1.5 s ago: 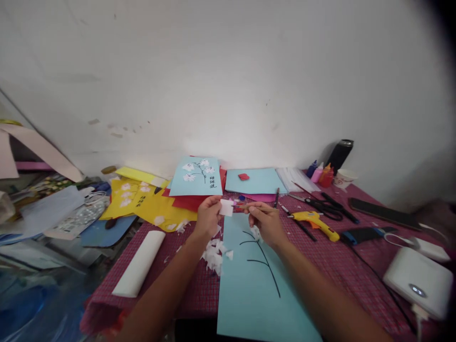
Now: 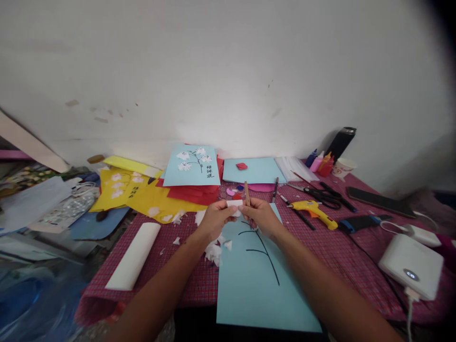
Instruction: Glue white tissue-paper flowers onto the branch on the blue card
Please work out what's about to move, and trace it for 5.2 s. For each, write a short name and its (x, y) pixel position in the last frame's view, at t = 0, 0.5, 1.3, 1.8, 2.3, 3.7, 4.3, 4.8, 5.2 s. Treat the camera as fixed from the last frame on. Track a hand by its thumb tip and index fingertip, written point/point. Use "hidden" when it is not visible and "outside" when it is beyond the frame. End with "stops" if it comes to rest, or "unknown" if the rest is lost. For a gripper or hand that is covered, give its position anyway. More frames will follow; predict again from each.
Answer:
wooden-handled paintbrush: (247, 197) (263, 196) (262, 198) (260, 199) (258, 198) (255, 203) (253, 204) stops
left hand: (238, 208)/(238, 205) (232, 202)/(233, 201) (238, 209)/(240, 202) (238, 206)/(240, 206) (240, 207)/(241, 208) (227, 210)/(230, 210) (194, 228)/(200, 225) (202, 222)/(203, 228) (201, 221)/(204, 226)
right hand: (239, 206)/(243, 210) (254, 193)/(250, 198) (250, 195)/(249, 199) (245, 200)/(246, 202) (253, 195)/(251, 200) (250, 199)/(246, 201) (250, 199)/(247, 205) stops

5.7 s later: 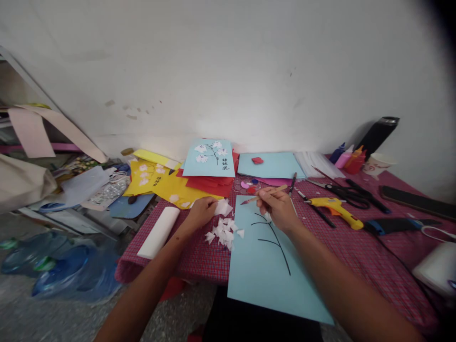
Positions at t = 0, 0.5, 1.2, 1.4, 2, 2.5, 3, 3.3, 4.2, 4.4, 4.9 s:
wooden-handled paintbrush: (265, 196) (275, 188) (277, 186) (277, 187) (276, 187) (273, 186) (279, 181) (274, 185) (270, 189) (273, 191) (287, 186)
white tissue-paper piece: hidden (230, 188) (249, 189) (249, 190) (251, 190) (251, 191) (253, 192) (256, 196) (252, 191) (252, 192) (247, 193)
left hand: (216, 203)/(218, 209) (230, 188)/(227, 189) (250, 189)/(250, 186) (249, 190)/(250, 186) (251, 191)/(250, 189) (252, 191)/(250, 188) (252, 192)/(252, 189) (255, 195)/(255, 191) (255, 195)/(257, 197) (255, 195)/(255, 199) (245, 194)/(245, 195)
right hand: (261, 191)/(258, 196) (268, 187)/(265, 187) (269, 185)/(267, 185) (269, 185)/(267, 185) (268, 186)/(266, 187) (266, 188)/(265, 187) (272, 183)/(268, 186) (263, 191)/(262, 192) (258, 193)/(260, 197) (260, 191)/(261, 195) (272, 184)/(277, 190)

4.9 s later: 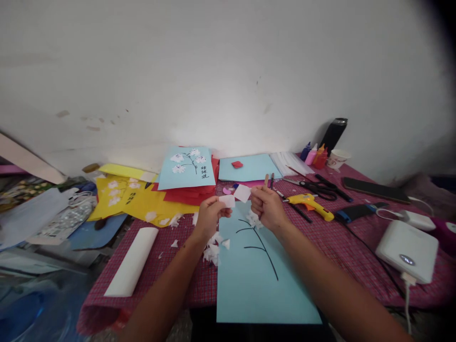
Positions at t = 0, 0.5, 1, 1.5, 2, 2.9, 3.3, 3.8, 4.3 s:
wooden-handled paintbrush: (265, 190) (226, 235) (258, 193) (254, 195) stops
white tissue-paper piece: (227, 201) (206, 192) (226, 202) (226, 202) (226, 201) (227, 201) (228, 200) (228, 202) (231, 203)
white tissue-paper piece: (242, 193) (212, 240) (224, 243) stops
left hand: (226, 203)/(226, 204) (207, 194)/(207, 194) (225, 205)/(227, 207) (226, 206)/(229, 206) (227, 206)/(230, 208) (230, 202)/(229, 200) (228, 199)/(231, 200) (232, 203)/(235, 198) (233, 204)/(237, 202)
right hand: (251, 190)/(256, 195) (216, 239)/(217, 241) (261, 181)/(251, 192) (252, 187)/(248, 193) (250, 189)/(246, 194) (248, 191)/(245, 195) (246, 194)/(242, 195) (241, 196)/(238, 199) (245, 197)/(243, 193)

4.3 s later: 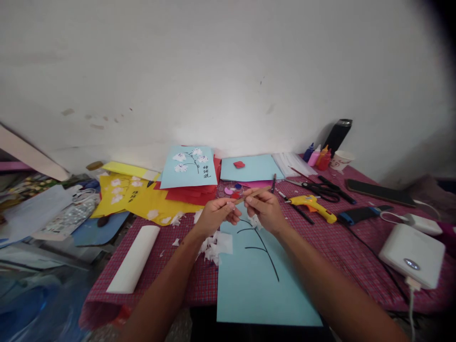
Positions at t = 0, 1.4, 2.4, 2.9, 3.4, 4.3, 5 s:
wooden-handled paintbrush: (254, 194) (251, 194) (277, 179) (271, 185) (270, 190) (265, 187) (260, 188)
white tissue-paper piece: (225, 243) (225, 243) (225, 243) (225, 243) (225, 243) (226, 244) (230, 198)
left hand: (234, 204)/(239, 202) (233, 202)/(237, 198) (229, 199)/(232, 196) (218, 198)/(221, 199) (209, 244)/(216, 243) (223, 239)/(223, 239) (230, 196)/(228, 197)
right hand: (247, 197)/(245, 193) (247, 195)/(246, 195) (277, 176)/(277, 181) (272, 179)/(273, 187) (265, 183)/(266, 189) (264, 184)/(265, 191) (262, 186)/(256, 188)

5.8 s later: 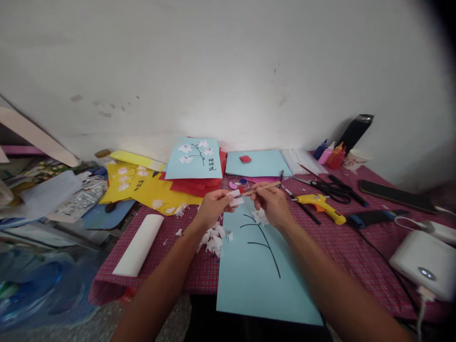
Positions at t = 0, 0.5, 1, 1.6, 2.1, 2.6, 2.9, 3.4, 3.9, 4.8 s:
wooden-handled paintbrush: (259, 189) (260, 188) (259, 189) (259, 191) (260, 192) (259, 194) (272, 186) (263, 191) stops
white tissue-paper piece: (236, 198) (236, 197) (236, 199) (237, 198) (239, 200) (237, 201) (225, 208) hidden hidden hidden
left hand: (236, 196)/(235, 197) (236, 199)/(236, 195) (237, 196)/(237, 196) (238, 197)/(239, 198) (240, 199)/(241, 200) (239, 201)/(240, 202) (225, 208)/(227, 209) (200, 225)/(205, 226) (204, 215)/(208, 215) (204, 204)/(202, 209)
right hand: (258, 188)/(254, 188) (259, 187)/(255, 188) (254, 191)/(250, 190) (253, 191)/(252, 195) (251, 191)/(252, 198) (250, 195)/(247, 194) (261, 188)/(259, 189) (257, 190)/(256, 191) stops

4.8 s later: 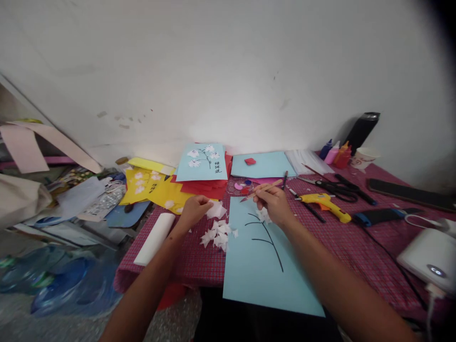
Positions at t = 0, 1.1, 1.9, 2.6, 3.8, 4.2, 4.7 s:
wooden-handled paintbrush: (262, 191) (255, 200) (263, 194) (267, 188) (262, 189) (270, 183) (258, 199)
white tissue-paper piece: (213, 203) (217, 200) (210, 203) (234, 194) (238, 196) (238, 198) (240, 200)
left hand: (212, 203)/(209, 208) (219, 196)/(210, 202) (211, 196)/(202, 206) (228, 184)/(234, 188) (239, 193)/(240, 194) (240, 194)/(241, 196) (242, 196)/(243, 199)
right hand: (256, 191)/(256, 192) (244, 202)/(246, 199) (256, 190)/(250, 187) (259, 186)/(259, 189) (254, 188)/(255, 191) (262, 183)/(260, 188) (245, 197)/(250, 203)

